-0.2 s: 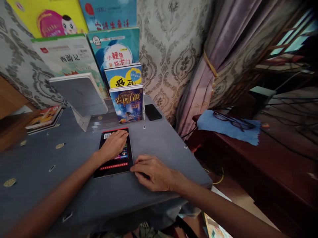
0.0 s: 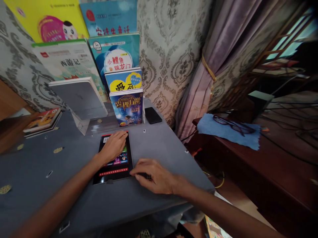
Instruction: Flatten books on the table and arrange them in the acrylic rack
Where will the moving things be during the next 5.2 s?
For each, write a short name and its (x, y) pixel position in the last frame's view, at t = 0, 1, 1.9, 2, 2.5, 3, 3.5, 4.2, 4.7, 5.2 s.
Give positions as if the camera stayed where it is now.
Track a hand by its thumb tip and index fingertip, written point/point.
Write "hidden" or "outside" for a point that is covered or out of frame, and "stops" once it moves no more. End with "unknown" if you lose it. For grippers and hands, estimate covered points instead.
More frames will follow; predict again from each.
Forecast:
left hand: (125, 140)/(129, 135) (126, 139)/(129, 134) (124, 139)/(127, 134) (125, 139)/(127, 134) (121, 138)/(124, 135) (101, 141)/(106, 138) (100, 142)/(106, 138) (92, 170)/(102, 161) (85, 202)/(99, 190) (86, 199)/(98, 188)
right hand: (137, 176)/(129, 176) (134, 139)/(125, 132) (134, 141)/(122, 132) (134, 141)/(122, 133) (134, 141)/(122, 134) (133, 140)/(122, 134) stops

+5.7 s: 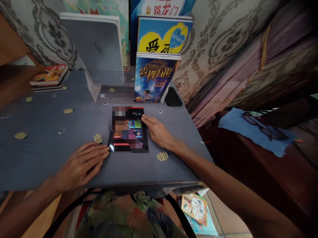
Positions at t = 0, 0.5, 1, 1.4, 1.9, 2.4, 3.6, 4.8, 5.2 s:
left hand: (100, 161)/(113, 155) (100, 161)/(113, 154) (120, 162)/(135, 154) (139, 164)/(151, 153) (140, 162)/(150, 152) (141, 163)/(148, 149) (142, 165)/(150, 156) (145, 166)/(151, 150) (143, 163)/(153, 152)
right hand: (148, 126)/(137, 118) (155, 150)/(141, 140) (158, 162)/(144, 150) (158, 161)/(144, 151) (157, 160)/(143, 150) (157, 156)/(143, 144) (156, 153)/(142, 142) (153, 145)/(142, 134) (151, 143)/(143, 132)

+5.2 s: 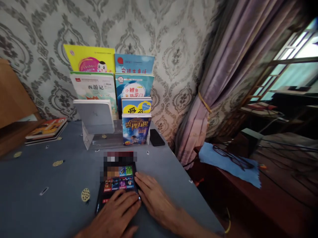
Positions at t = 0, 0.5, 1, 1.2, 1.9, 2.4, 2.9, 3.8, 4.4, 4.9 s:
black book with colorful thumbnails and barcode: (118, 178) (118, 178) (118, 178) (118, 178) (118, 176) (106, 170) (100, 170) (96, 162) (97, 165) (97, 165)
left hand: (134, 221)/(143, 203) (137, 225)/(141, 203) (118, 189)/(124, 179) (105, 170)/(109, 162) (104, 165)/(102, 158) (94, 160)/(97, 151) (91, 162)/(93, 153) (89, 157)/(89, 147) (89, 160)/(90, 153) (90, 160)/(90, 152)
right hand: (141, 191)/(132, 178) (141, 190)/(132, 178) (131, 170)/(128, 162) (130, 166)/(128, 159) (130, 168)/(128, 159) (116, 161)/(116, 161) (109, 161)/(111, 162) (108, 160)/(108, 155) (106, 162)/(107, 158) (107, 162)/(108, 158)

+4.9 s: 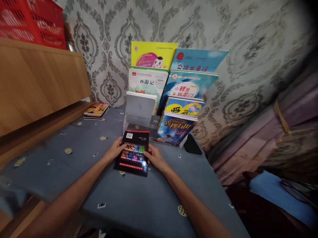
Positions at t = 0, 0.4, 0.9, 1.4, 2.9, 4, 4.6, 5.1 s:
black book with colorful thumbnails and barcode: (134, 151) (134, 151) (134, 151) (134, 150) (140, 105) stops
left hand: (129, 145)/(128, 138) (129, 144)/(128, 139) (129, 144)/(128, 138) (129, 144)/(128, 139) (131, 103)/(126, 96) (133, 99)/(128, 93) stops
right hand: (141, 151)/(141, 148) (141, 152)/(142, 148) (142, 152)/(141, 148) (141, 151)/(141, 148) (152, 112)/(149, 109) (154, 106)/(152, 104) stops

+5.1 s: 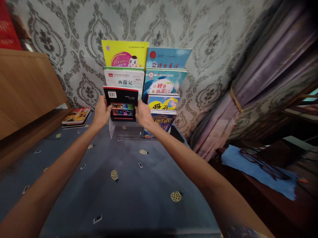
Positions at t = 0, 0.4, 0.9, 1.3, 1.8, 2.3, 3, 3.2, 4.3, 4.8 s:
left hand: (114, 102)/(108, 99) (114, 105)/(109, 101) (113, 109)/(109, 102) (112, 110)/(109, 104) (111, 110)/(111, 105) (111, 110)/(107, 99) (112, 104)/(112, 91) (112, 105)/(112, 91) (83, 129)/(79, 125) (87, 121)/(84, 118)
right hand: (136, 107)/(133, 105) (135, 109)/(133, 108) (136, 113)/(135, 107) (135, 114)/(135, 108) (135, 116)/(135, 109) (135, 117)/(136, 107) (136, 118)/(135, 111) (136, 118)/(136, 110) (121, 155)/(115, 151) (122, 156)/(115, 151)

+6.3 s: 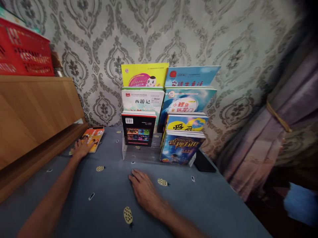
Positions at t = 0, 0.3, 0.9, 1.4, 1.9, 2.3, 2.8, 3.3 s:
orange illustrated book: (89, 140) (89, 143) (90, 145) (94, 148) (93, 158) (94, 159) (97, 173) (97, 183)
left hand: (93, 141)/(86, 139) (93, 146)/(86, 142) (93, 147)/(85, 143) (93, 151)/(87, 146) (91, 153)/(86, 147) (96, 152)/(94, 148) (100, 166)/(100, 157) (100, 163)/(99, 156)

